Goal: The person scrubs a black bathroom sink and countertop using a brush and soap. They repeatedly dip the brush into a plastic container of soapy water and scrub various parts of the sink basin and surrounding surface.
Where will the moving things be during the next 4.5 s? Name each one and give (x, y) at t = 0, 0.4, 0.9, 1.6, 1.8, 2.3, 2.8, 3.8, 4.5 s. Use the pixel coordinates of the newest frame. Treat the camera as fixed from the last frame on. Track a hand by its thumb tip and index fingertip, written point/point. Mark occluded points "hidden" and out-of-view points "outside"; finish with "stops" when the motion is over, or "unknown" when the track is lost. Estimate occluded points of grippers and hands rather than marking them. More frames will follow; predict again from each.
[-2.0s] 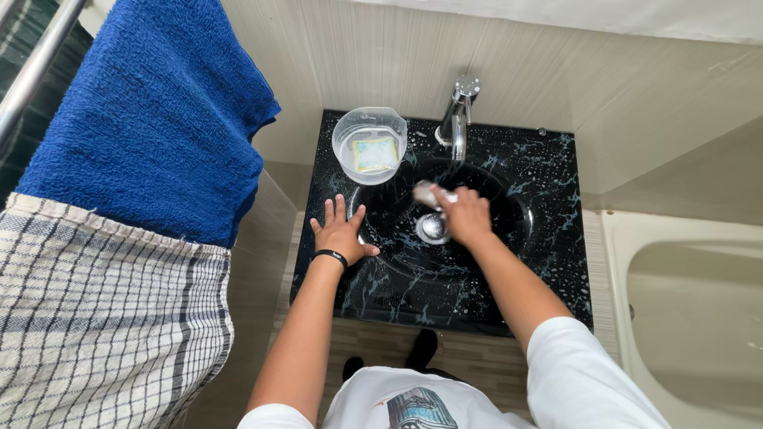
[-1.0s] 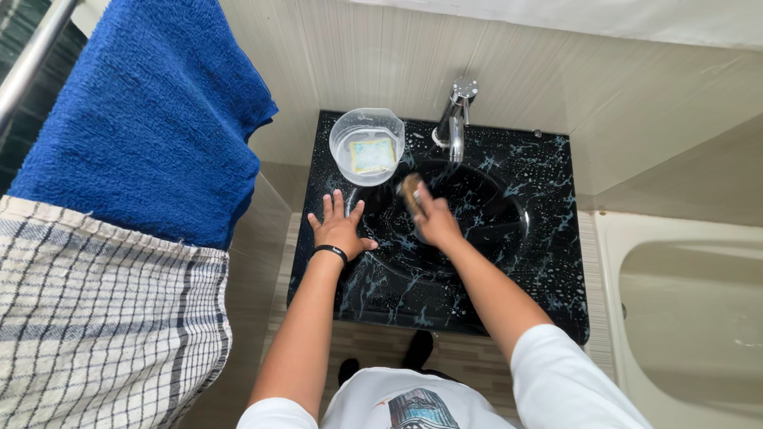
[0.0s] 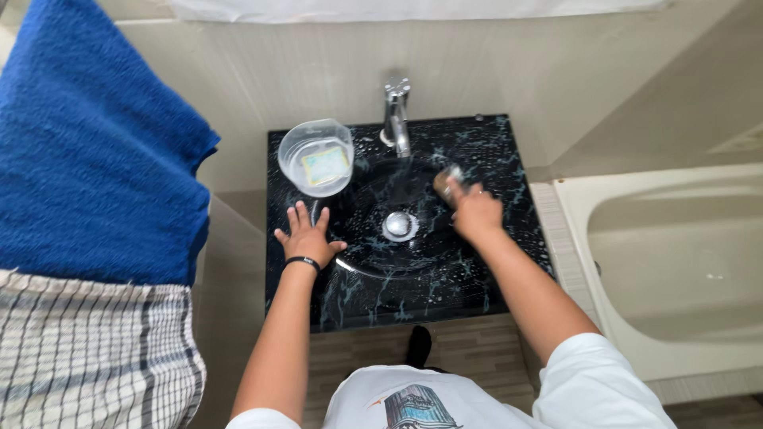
wooden scrub brush with white bristles: (452, 187) (479, 204) (522, 231) (523, 227) (495, 248) (524, 206) (499, 135) (515, 140) (504, 131)
left hand: (345, 248)/(326, 209) (396, 274)/(377, 270) (435, 292)/(429, 262) (451, 283)/(438, 251) (455, 282)/(441, 249) (474, 269)/(459, 233) (486, 265)/(468, 232) (485, 260)/(469, 227) (487, 258)/(470, 227)
right hand: (453, 218)/(451, 181) (480, 223)/(485, 195) (520, 249)/(529, 220) (520, 247)/(533, 218) (499, 275)/(503, 242) (522, 224)/(533, 196) (498, 151)/(506, 126) (513, 152)/(523, 126) (500, 147)/(511, 121)

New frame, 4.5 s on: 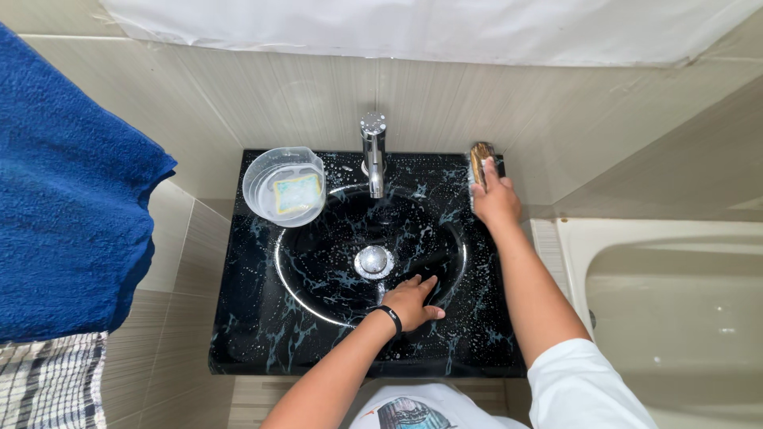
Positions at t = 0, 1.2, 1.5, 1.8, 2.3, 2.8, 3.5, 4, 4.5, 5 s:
wooden scrub brush with white bristles: (482, 170) (390, 164) (393, 160) (392, 163) (388, 158) (389, 147) (392, 165) (395, 142) (371, 134) (370, 171)
left hand: (441, 313)/(431, 274) (432, 309)/(424, 282) (412, 316)/(397, 297) (411, 316)/(392, 301) (375, 285)/(360, 265) (384, 198)/(365, 168) (389, 203)/(373, 170) (383, 199)/(372, 169) (382, 192)/(370, 165) (368, 220)/(362, 180)
right hand: (475, 188)/(491, 160) (388, 171)/(401, 144) (394, 176)/(407, 144) (385, 172)/(407, 135) (383, 170)/(405, 139) (384, 158)/(404, 126) (390, 171)/(400, 153) (394, 148)/(406, 116) (379, 165)/(371, 127) (381, 204)/(372, 160)

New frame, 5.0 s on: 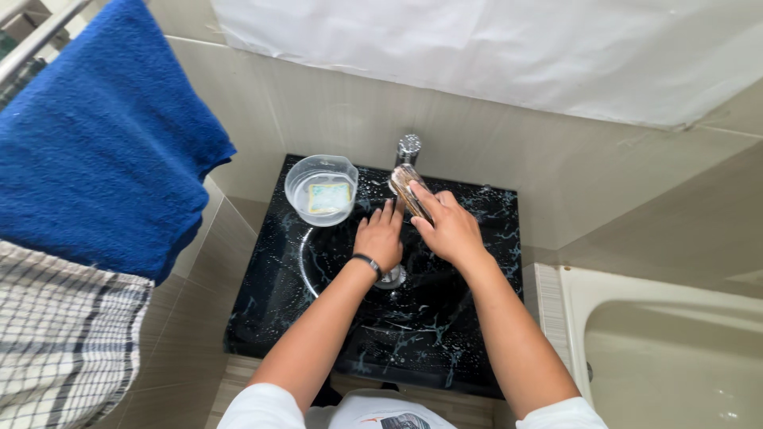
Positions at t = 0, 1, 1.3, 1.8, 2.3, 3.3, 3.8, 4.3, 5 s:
wooden scrub brush with white bristles: (410, 193) (315, 180) (367, 180) (385, 186) (397, 195) (415, 203) (418, 197) stops
left hand: (395, 239)/(396, 202) (319, 262)/(318, 233) (340, 246)/(339, 219) (346, 245)/(342, 219) (354, 252)/(352, 225) (402, 238)/(402, 202) (405, 227)/(403, 195) (409, 222)/(405, 189) (410, 213)/(406, 189)
right hand: (415, 223)/(414, 184) (323, 197)/(324, 176) (377, 205)/(377, 179) (394, 211)/(392, 187) (406, 218)/(412, 193) (415, 215)/(429, 204) (419, 204)/(429, 192) (427, 195)/(430, 188) (421, 203)/(424, 197)

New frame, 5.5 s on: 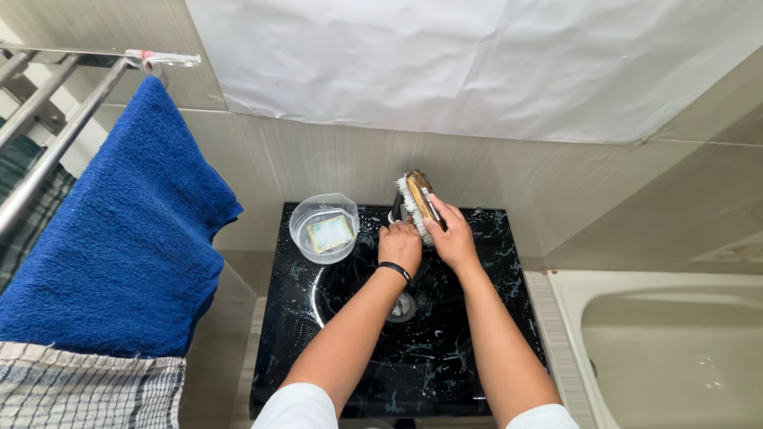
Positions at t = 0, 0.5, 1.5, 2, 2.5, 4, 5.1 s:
wooden scrub brush with white bristles: (420, 204) (420, 202) (417, 197) (422, 199) (430, 198) (409, 264) (398, 217)
left hand: (410, 235)/(406, 223) (411, 237)/(408, 220) (412, 236)/(408, 219) (413, 237)/(410, 220) (415, 238)/(413, 219) (374, 261)/(361, 241) (396, 221)/(382, 205)
right hand: (426, 220)/(434, 195) (428, 223)/(428, 195) (424, 217)/(426, 190) (428, 219)/(433, 192) (433, 213)/(444, 189) (408, 274)/(419, 254) (417, 259)/(424, 233)

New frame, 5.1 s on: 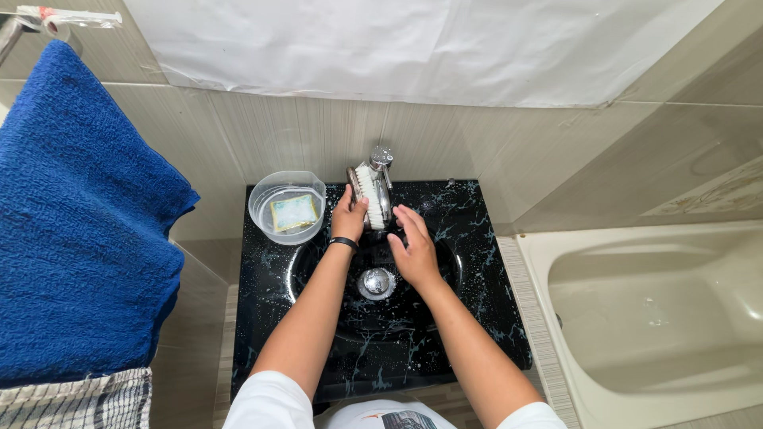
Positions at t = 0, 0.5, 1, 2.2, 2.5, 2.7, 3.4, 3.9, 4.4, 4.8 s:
wooden scrub brush with white bristles: (367, 195) (364, 208) (363, 205) (377, 239) (392, 252) (409, 250) (444, 211) (429, 204) (436, 197) (397, 196)
left hand: (366, 200)/(350, 185) (367, 212)/(351, 193) (365, 208)/(351, 188) (384, 247)/(380, 233) (388, 254)/(386, 246) (401, 251)/(403, 244) (387, 240)/(382, 221) (381, 239)/(386, 211) (383, 246)/(388, 213) (387, 247)/(389, 213)
right hand: (391, 238)/(396, 210) (378, 236)/(387, 204) (379, 241)/(385, 205) (386, 244)/(385, 206) (407, 251)/(420, 239) (415, 247)/(403, 247) (440, 225)/(457, 201) (443, 220)/(437, 193) (446, 219)/(443, 191) (402, 217)/(401, 189)

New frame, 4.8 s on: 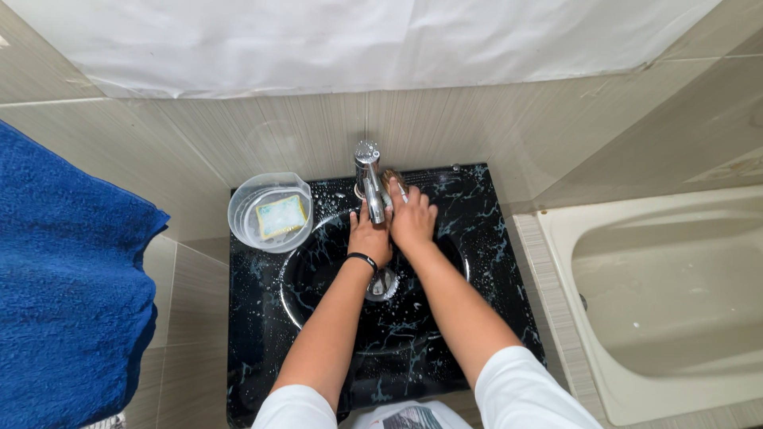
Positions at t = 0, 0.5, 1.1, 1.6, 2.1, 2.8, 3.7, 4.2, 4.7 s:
wooden scrub brush with white bristles: (396, 188) (481, 201) (479, 183) (482, 216) (434, 248) (423, 253) (491, 296) (488, 316) (439, 349)
left hand: (388, 245)/(389, 208) (396, 243)/(398, 208) (424, 240)/(428, 205) (448, 280)/(439, 246) (451, 333)/(433, 303) (452, 326)/(428, 302) (416, 369)/(396, 345) (413, 372)/(396, 345) (404, 383)/(397, 338)
right hand: (404, 212)/(400, 180) (487, 221)/(489, 188) (485, 203)/(488, 167) (494, 235)/(489, 204) (444, 252)/(422, 247) (434, 259)/(412, 246) (502, 322)/(497, 284) (489, 333)/(491, 302) (441, 367)/(443, 340)

